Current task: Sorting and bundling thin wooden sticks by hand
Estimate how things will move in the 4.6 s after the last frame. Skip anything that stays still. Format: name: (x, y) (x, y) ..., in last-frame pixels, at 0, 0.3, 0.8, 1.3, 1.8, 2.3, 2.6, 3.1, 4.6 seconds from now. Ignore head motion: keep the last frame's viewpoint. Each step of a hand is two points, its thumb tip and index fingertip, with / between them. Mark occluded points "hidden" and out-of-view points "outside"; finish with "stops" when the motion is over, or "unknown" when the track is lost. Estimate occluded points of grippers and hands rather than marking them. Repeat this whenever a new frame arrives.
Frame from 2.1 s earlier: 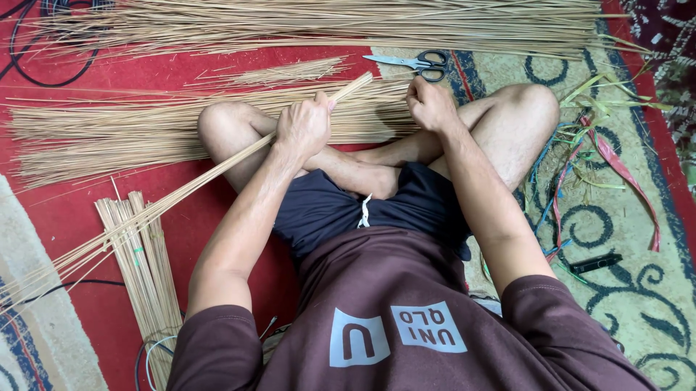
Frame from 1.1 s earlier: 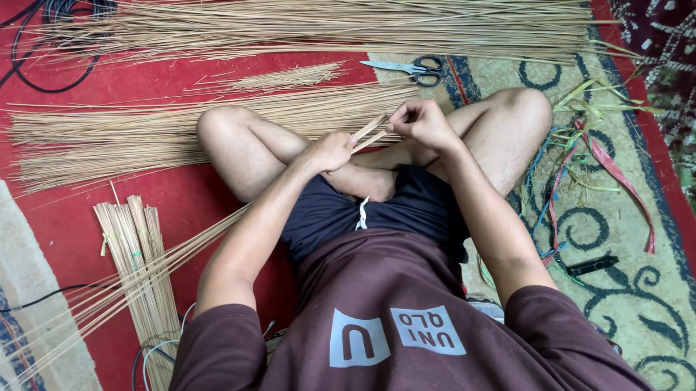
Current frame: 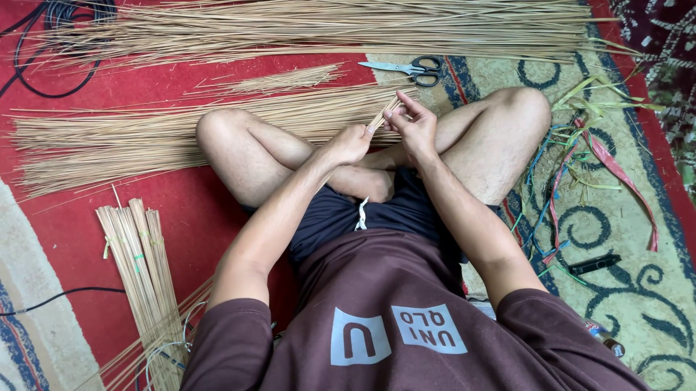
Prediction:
bundle of long thin sticks: (261, 234) (234, 214) (224, 173) (213, 161) (204, 192) (189, 207) (191, 175) (221, 189) (195, 196)
left hand: (372, 126)/(367, 142) (367, 135)/(360, 140) (370, 153)/(353, 149) (368, 155)/(355, 151) (370, 166)/(358, 161) (366, 176)/(359, 174) (368, 165)/(357, 157) (358, 149)/(348, 150) (320, 131)/(308, 132)
right hand: (386, 112)/(398, 91) (421, 93)/(421, 77) (464, 69)/(415, 73) (440, 76)/(385, 88) (430, 90)/(372, 101) (372, 203)/(364, 165) (376, 163)/(386, 161) (372, 147)/(378, 134) (408, 106)/(401, 96)

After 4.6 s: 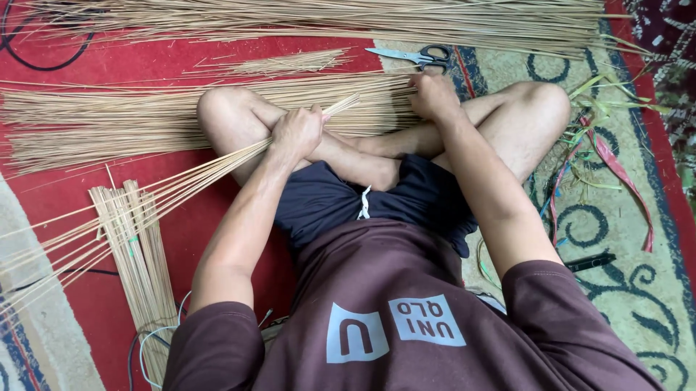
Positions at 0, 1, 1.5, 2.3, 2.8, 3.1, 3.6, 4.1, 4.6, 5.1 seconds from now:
bundle of long thin sticks: (196, 179) (204, 180) (196, 184) (225, 167) (208, 158) (216, 211) (238, 229) (254, 257) stops
single thin stick: hidden hidden hidden (222, 63) (203, 104) (199, 158) (244, 203) hidden hidden hidden
left hand: (326, 117)/(313, 119) (332, 102)/(320, 109) (331, 109)/(318, 116) (340, 94)/(328, 98) (351, 93)/(345, 92) (349, 112)/(341, 119) (363, 130)/(359, 152) (371, 142)/(371, 154) stops
right hand: (417, 96)/(409, 86) (409, 109)/(407, 110) (410, 107)/(411, 111) (403, 91)/(401, 91) (399, 101)/(400, 110) (396, 117)/(392, 113) (407, 108)/(423, 96) (396, 125)/(410, 110) (387, 123)/(395, 113) (388, 120)/(396, 113)

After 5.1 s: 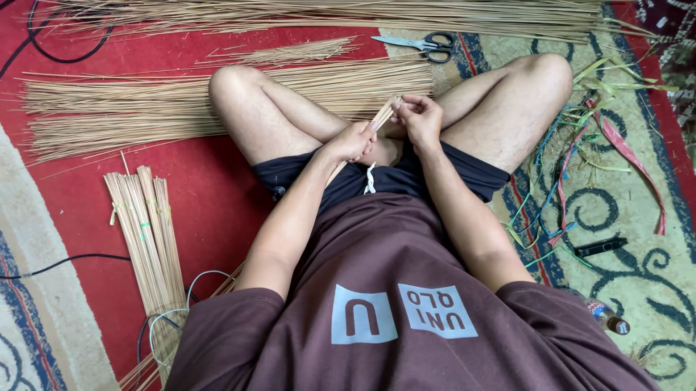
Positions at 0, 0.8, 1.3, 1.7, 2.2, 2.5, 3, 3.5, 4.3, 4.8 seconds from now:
bundle of long thin sticks: (261, 239) (232, 161) (216, 147) (217, 155) (223, 159) (228, 155) (231, 155) (203, 169) stops
left hand: (375, 121)/(375, 139) (395, 147)/(376, 142) (388, 151)/(377, 145) (379, 144)/(371, 141) (386, 137)/(370, 135) (367, 129)/(357, 129) (378, 131)/(360, 128) (334, 113)/(321, 113) stops
right hand: (394, 102)/(402, 96) (477, 72)/(422, 72) (399, 151)/(401, 146) (406, 142)/(415, 135) (411, 133)/(422, 128) (423, 95)/(427, 75) (467, 50)/(409, 66) (410, 87)/(408, 85) (409, 90)/(406, 83) (404, 94)/(403, 98)

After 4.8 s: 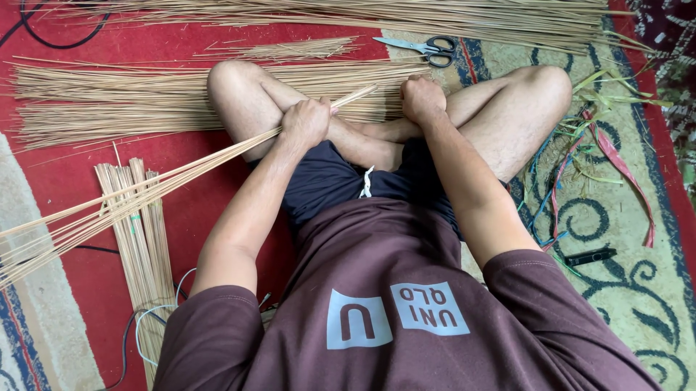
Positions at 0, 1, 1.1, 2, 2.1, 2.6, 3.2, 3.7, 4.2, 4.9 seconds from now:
bundle of long thin sticks: (201, 165) (201, 166) (201, 166) (205, 169) (211, 168) (231, 155) (226, 187) (235, 225) (247, 224) (232, 169)
single thin stick: hidden hidden hidden (213, 54) (219, 41) (215, 136) (221, 152) (244, 192) hidden hidden
left hand: (334, 111)/(322, 112) (334, 112)/(322, 113) (334, 112)/(323, 113) (335, 110)/(324, 111) (340, 104)/(326, 106) (373, 99)/(364, 94) (363, 118)/(354, 118) (373, 101)/(363, 112) (381, 112)/(373, 133) (373, 111)/(355, 119)
right hand: (404, 96)/(403, 100) (404, 96)/(403, 91) (406, 96)/(405, 89) (408, 88)/(400, 84) (415, 85)/(405, 83) (399, 109)/(398, 113) (415, 117)/(411, 111) (419, 82)/(439, 65) (413, 86)/(426, 74) (441, 75)/(438, 71)

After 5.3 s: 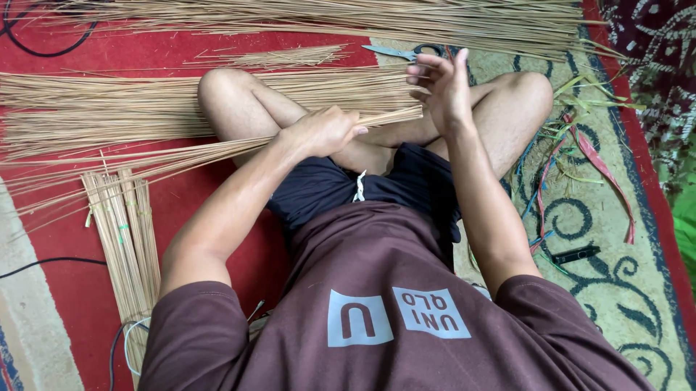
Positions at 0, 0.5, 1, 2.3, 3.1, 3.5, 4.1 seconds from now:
bundle of long thin sticks: (217, 152) (223, 143) (208, 136) (207, 130) (209, 148) (215, 148) (204, 126)
right hand: (469, 52)/(418, 59) (447, 58)/(397, 69) (379, 150)/(378, 116) (384, 132)/(397, 127) (478, 37)/(434, 47) (426, 54)/(380, 73) (382, 130)/(390, 124)

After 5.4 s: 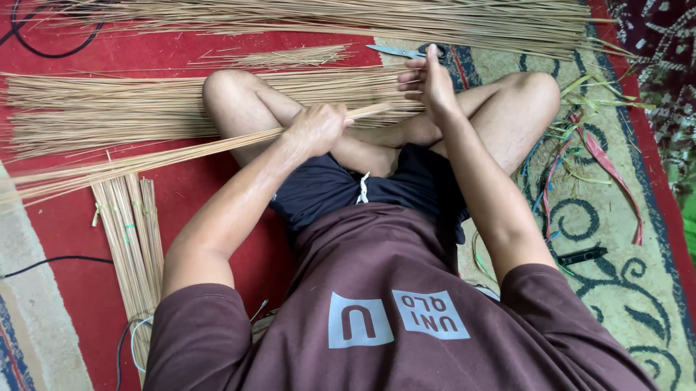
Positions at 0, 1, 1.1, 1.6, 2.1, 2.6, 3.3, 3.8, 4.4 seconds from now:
bundle of long thin sticks: (201, 149) (188, 175) (187, 175) (188, 174) (190, 173) (216, 155) (212, 181) (232, 223) (266, 235)
single thin stick: hidden hidden hidden hidden (212, 61) (206, 67) (212, 180) (238, 214) hidden
left hand: (351, 122)/(336, 120) (323, 115)/(314, 114) (323, 116)/(313, 116) (321, 115)/(314, 116) (323, 114)/(314, 114) (355, 94)/(344, 90) (363, 127)/(352, 134) (368, 114)/(360, 135) (378, 117)/(375, 134)
right hand: (435, 46)/(404, 64) (415, 96)/(410, 95) (411, 96)/(405, 99) (408, 97)/(408, 93) (410, 83)/(401, 84) (404, 93)/(400, 94) (401, 126)/(397, 126) (410, 90)/(420, 81) (400, 94)/(413, 81)

